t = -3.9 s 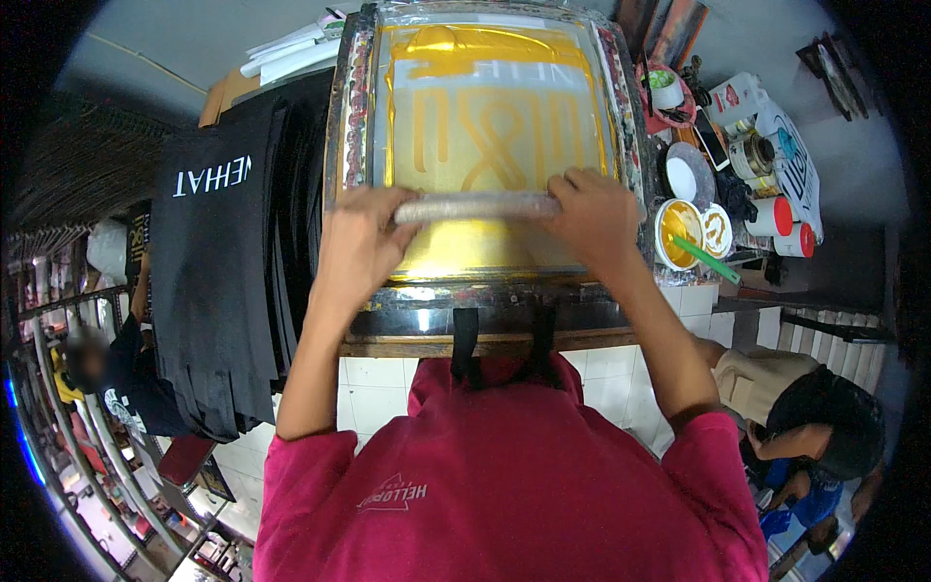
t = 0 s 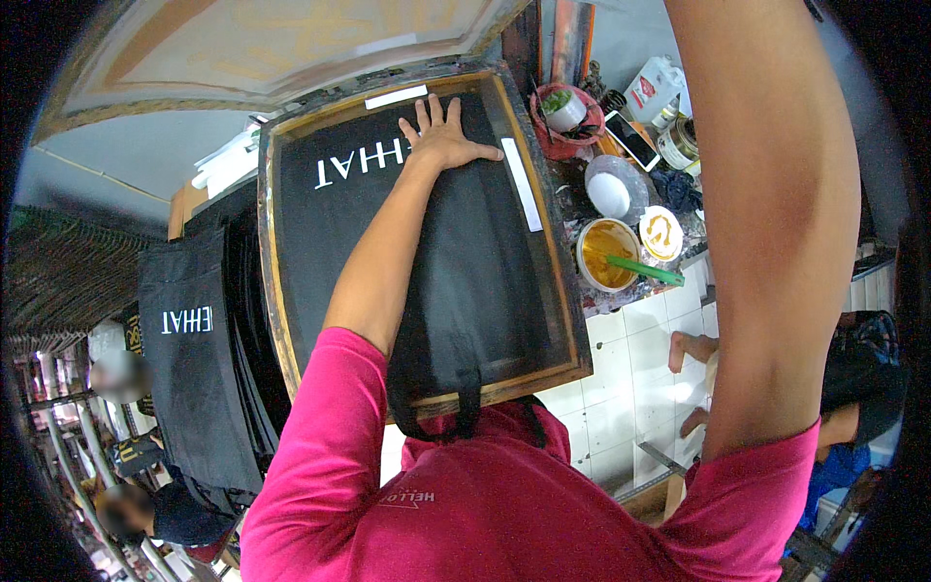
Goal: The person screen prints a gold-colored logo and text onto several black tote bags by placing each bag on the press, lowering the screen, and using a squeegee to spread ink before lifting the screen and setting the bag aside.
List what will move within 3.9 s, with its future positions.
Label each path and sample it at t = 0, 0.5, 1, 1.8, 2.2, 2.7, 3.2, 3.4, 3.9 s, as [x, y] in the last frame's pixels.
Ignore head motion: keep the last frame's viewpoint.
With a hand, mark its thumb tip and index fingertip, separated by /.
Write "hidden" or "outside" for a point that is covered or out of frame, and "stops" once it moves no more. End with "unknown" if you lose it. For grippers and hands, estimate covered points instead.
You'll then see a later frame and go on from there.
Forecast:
wooden squeegee: hidden hidden hidden [402, 322] [365, 129] [351, 146] [369, 218] [383, 280] [428, 342]
left hand: [499, 163]/[452, 103] [504, 152]/[450, 97] [434, 109]/[393, 80] [379, 396]/[398, 406] [374, 395]/[399, 385] [309, 184]/[290, 154] [330, 243]/[317, 225] [337, 302]/[327, 282] [366, 383]/[304, 340]

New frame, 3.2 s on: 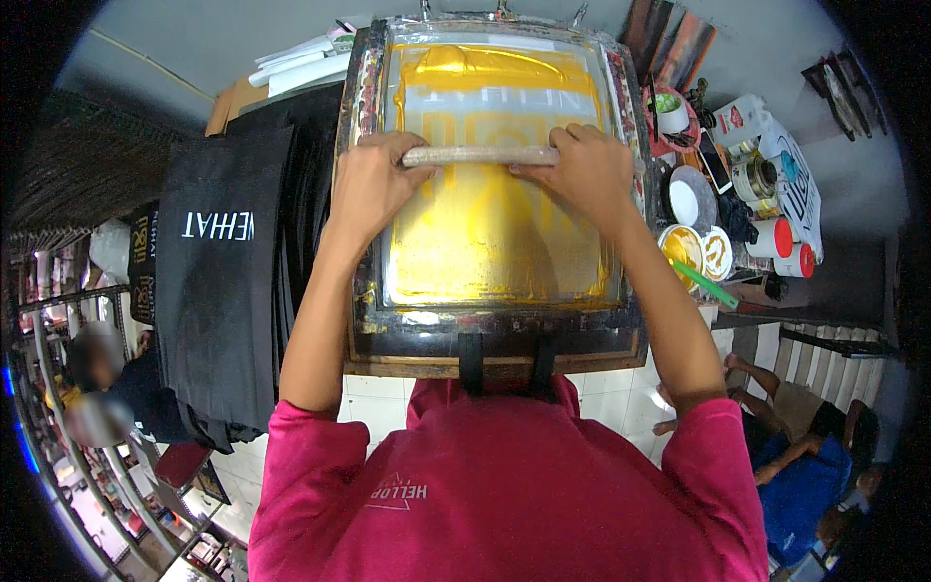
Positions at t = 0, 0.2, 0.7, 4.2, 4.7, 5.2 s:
wooden squeegee: [480, 156] [482, 224] [508, 300] hidden hidden hidden
black tote bag with white lettering: [218, 284] [218, 284] [218, 284] [495, 201] [495, 192] [501, 192]
left hand: [432, 170]/[420, 147] [426, 236]/[418, 211] [424, 329]/[375, 270] [606, 139]/[565, 66] [607, 133]/[559, 62] [622, 87]/[572, 34]
right hand: [520, 174]/[560, 152] [530, 235]/[561, 213] [545, 313]/[556, 293] unknown

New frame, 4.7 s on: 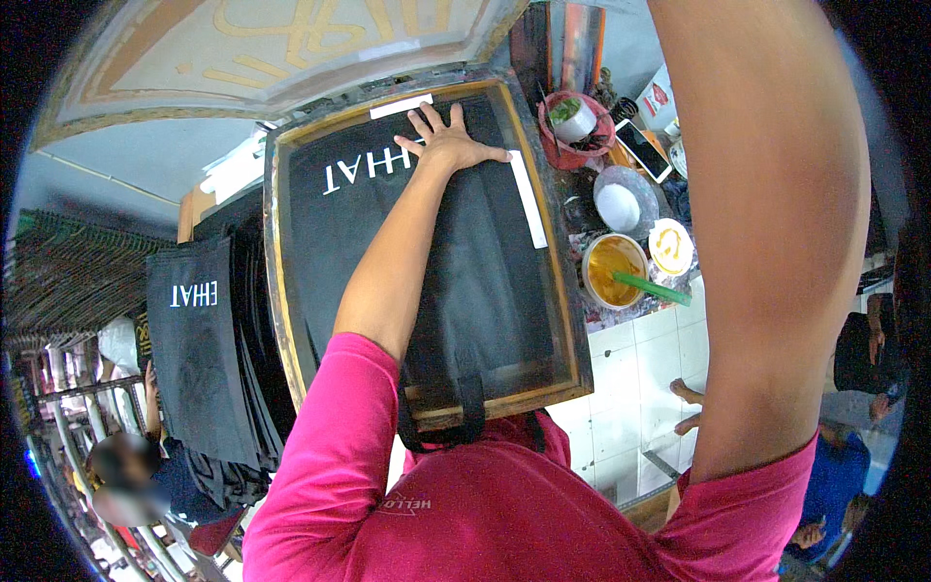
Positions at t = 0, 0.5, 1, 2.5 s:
wooden squeegee: hidden hidden [394, 351] [364, 184]
left hand: [511, 162]/[452, 106] [464, 124]/[421, 86] [379, 396]/[399, 393] [321, 205]/[314, 183]

